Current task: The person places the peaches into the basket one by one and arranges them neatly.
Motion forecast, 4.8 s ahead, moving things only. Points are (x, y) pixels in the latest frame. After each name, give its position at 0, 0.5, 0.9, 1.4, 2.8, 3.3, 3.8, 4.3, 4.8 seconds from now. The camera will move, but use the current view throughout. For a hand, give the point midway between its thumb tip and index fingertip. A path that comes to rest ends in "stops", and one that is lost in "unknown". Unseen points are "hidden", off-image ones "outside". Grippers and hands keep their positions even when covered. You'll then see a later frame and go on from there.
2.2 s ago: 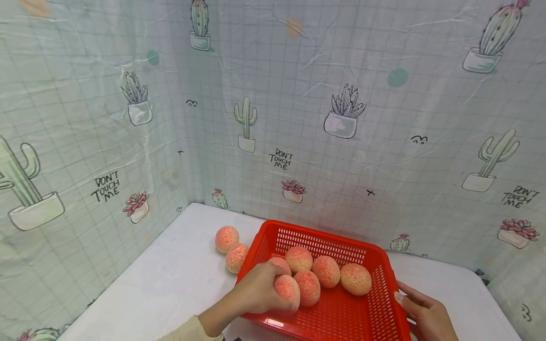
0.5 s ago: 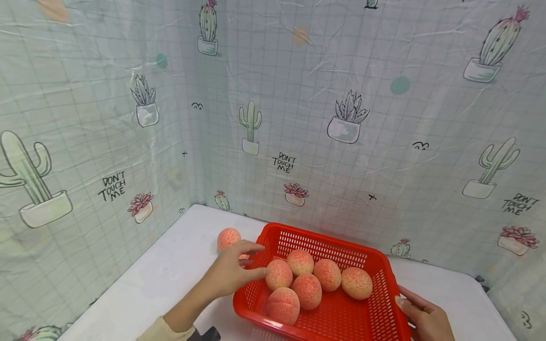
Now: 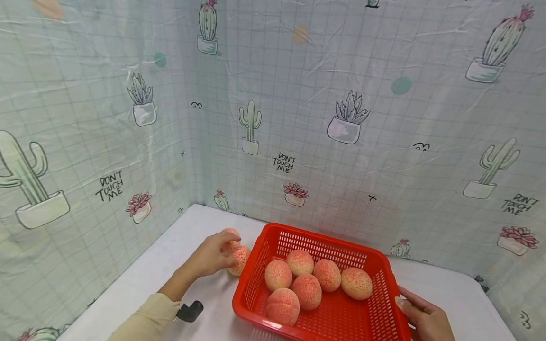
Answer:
pink-yellow peach: (239, 260) (238, 260) (238, 254) (238, 245) (290, 253) (311, 265) (327, 277) (338, 287) (341, 291)
left hand: (236, 252) (241, 260) (237, 254) (240, 244) (292, 257) (313, 268) (329, 283) (340, 292) (344, 295)

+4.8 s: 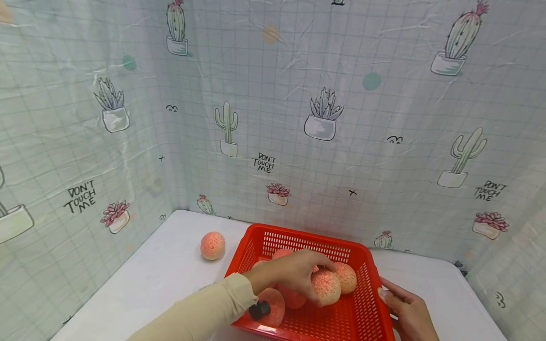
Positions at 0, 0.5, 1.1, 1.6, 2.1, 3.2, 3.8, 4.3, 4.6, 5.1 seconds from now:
pink-yellow peach: (325, 287) (328, 291) (328, 295) (327, 298) stops
pink-yellow peach: (212, 245) (212, 245) (212, 245) (212, 245) (212, 245) (212, 245) (212, 246) (213, 238) (216, 236) (229, 237)
left hand: (328, 291) (330, 295) (330, 299) (326, 298) (317, 284) (204, 236) (213, 241) (216, 233) (219, 231) (234, 234)

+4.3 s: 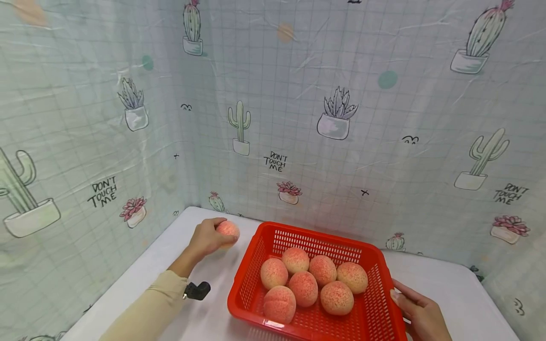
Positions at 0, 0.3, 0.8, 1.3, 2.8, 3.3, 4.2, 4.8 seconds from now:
pink-yellow peach: (227, 234) (230, 232) (243, 233) (264, 241) (312, 278) (319, 287) (320, 294) (321, 306)
left hand: (229, 230) (232, 228) (247, 231) (269, 238) (318, 282) (324, 294) (323, 300) (323, 308)

